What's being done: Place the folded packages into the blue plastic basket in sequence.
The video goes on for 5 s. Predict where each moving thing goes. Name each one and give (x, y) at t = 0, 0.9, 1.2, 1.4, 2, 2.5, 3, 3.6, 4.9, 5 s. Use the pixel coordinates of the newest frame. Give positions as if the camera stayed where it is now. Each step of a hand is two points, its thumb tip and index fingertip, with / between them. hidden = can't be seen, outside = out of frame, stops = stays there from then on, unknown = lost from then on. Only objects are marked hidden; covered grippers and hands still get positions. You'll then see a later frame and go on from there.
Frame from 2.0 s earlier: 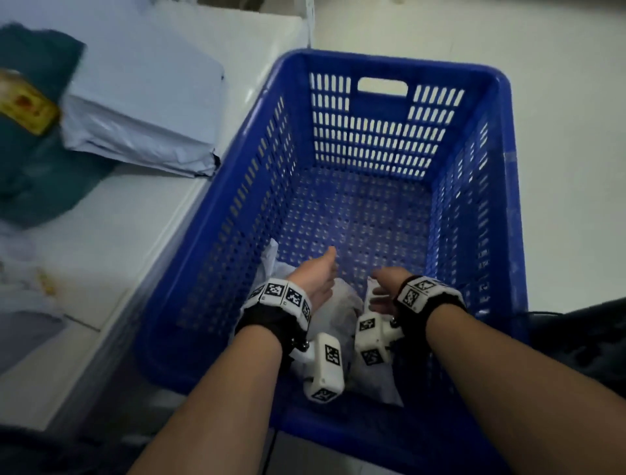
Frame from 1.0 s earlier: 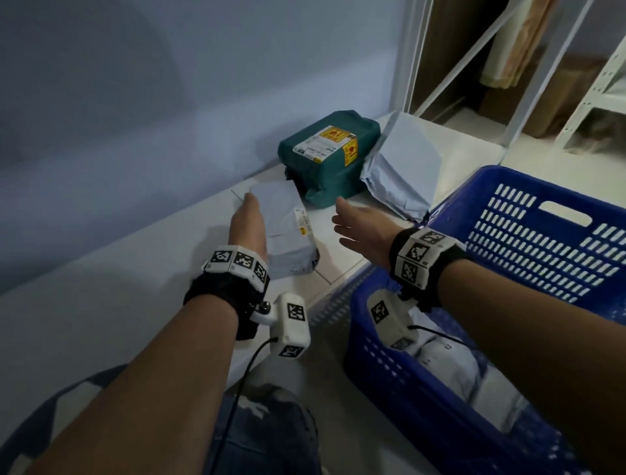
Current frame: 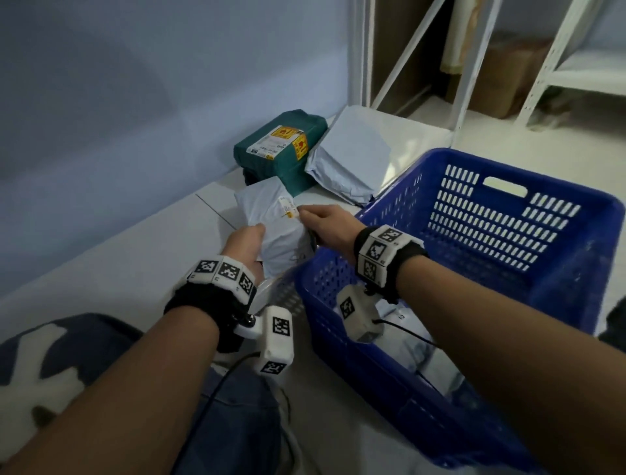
small narrow grey package: (274, 223) (423, 227) (417, 239) (414, 249) (400, 262) (397, 262) stops
left hand: (265, 227)/(273, 229) (419, 237)/(417, 231) (410, 247)/(414, 242) (403, 256)/(409, 249) (380, 271)/(385, 266) (386, 262)/(382, 266) (388, 262)/(383, 271) (382, 248)/(377, 263) (342, 178)/(341, 177) (347, 175)/(343, 172)
right hand: (296, 212)/(291, 213) (431, 246)/(428, 243) (419, 249)/(422, 249) (415, 259)/(412, 256) (385, 277)/(399, 285) (389, 278)/(395, 288) (386, 284)/(388, 293) (392, 265)/(388, 285) (349, 175)/(350, 160) (351, 175)/(351, 161)

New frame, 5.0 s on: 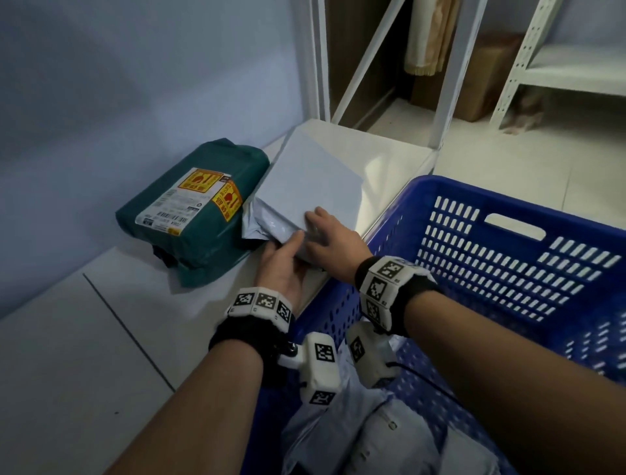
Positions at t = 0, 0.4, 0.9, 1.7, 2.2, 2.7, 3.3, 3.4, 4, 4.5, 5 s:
large flat grey package: (305, 193) (298, 210) (325, 259) (463, 349) (451, 370) (444, 381) (424, 385) stops
green package with yellow sticker: (189, 197) (189, 197) (189, 197) (189, 197) (189, 197) (189, 197) (189, 197) (189, 197) (189, 197) (189, 197) (258, 215)
left hand: (304, 235)/(300, 226) (291, 238)/(294, 239) (279, 271)/(287, 265) (411, 336)/(414, 336) (419, 346)/(409, 353) (414, 359)/(392, 357) (420, 276)/(398, 292) (398, 262)/(389, 284) (140, 236)/(163, 252) (107, 187)/(141, 203) (179, 231)/(198, 235)
right hand: (309, 240)/(308, 215) (309, 260)/(294, 236) (390, 259)/(393, 260) (516, 378)/(518, 376) (490, 397)/(493, 400) (453, 404)/(474, 418) (421, 296)/(425, 313) (406, 281)/(400, 305) (232, 211)/(252, 234) (202, 198)/(218, 208) (259, 241)/(269, 233)

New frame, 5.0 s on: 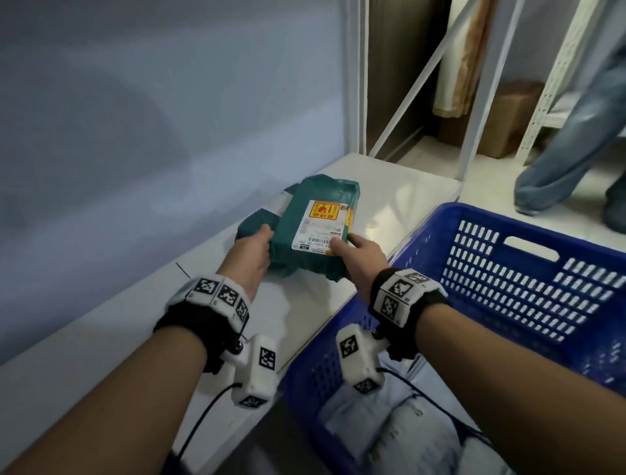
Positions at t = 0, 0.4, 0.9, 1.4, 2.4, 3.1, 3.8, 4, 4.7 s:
green package with yellow sticker: (317, 225) (379, 256) (442, 287) (471, 333) (440, 367) (442, 388) stops
green package with white label: (264, 223) (264, 223) (264, 223) (264, 223) (264, 223) (264, 223) (264, 223) (264, 223) (338, 242)
left hand: (274, 229)/(286, 232) (347, 252)/(362, 257) (419, 303)/(432, 290) (453, 343)/(462, 328) (415, 362)/(414, 357) (377, 254)/(381, 265) (225, 232)/(229, 244) (238, 228)/(247, 235) (313, 231)/(309, 253)
right hand: (326, 240)/(330, 237) (409, 285)/(408, 266) (468, 321)/(459, 307) (493, 342)/(488, 347) (448, 375)/(476, 390) (403, 259)/(399, 278) (303, 218)/(310, 233) (297, 221)/(304, 231) (352, 239)/(358, 258)

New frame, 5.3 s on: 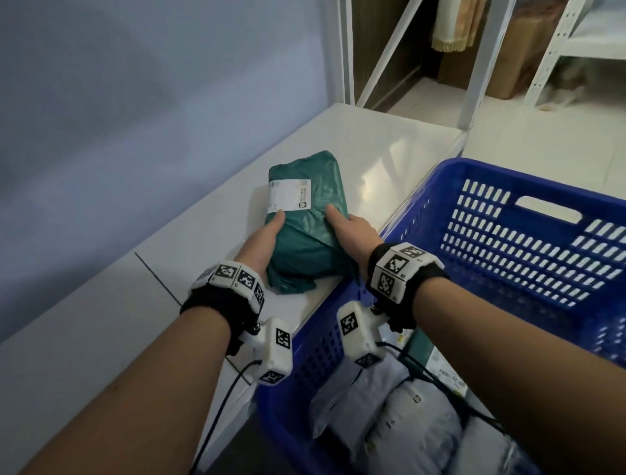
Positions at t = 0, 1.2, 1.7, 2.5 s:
green package with white label: (307, 221) (477, 246) (471, 264) (468, 285)
left hand: (286, 213)/(299, 223) (492, 266)/(496, 261) (499, 275)/(495, 275) (483, 270)/(492, 298)
right hand: (324, 204)/(329, 220) (557, 251)/(535, 245) (528, 246)/(518, 242) (486, 283)/(496, 264)

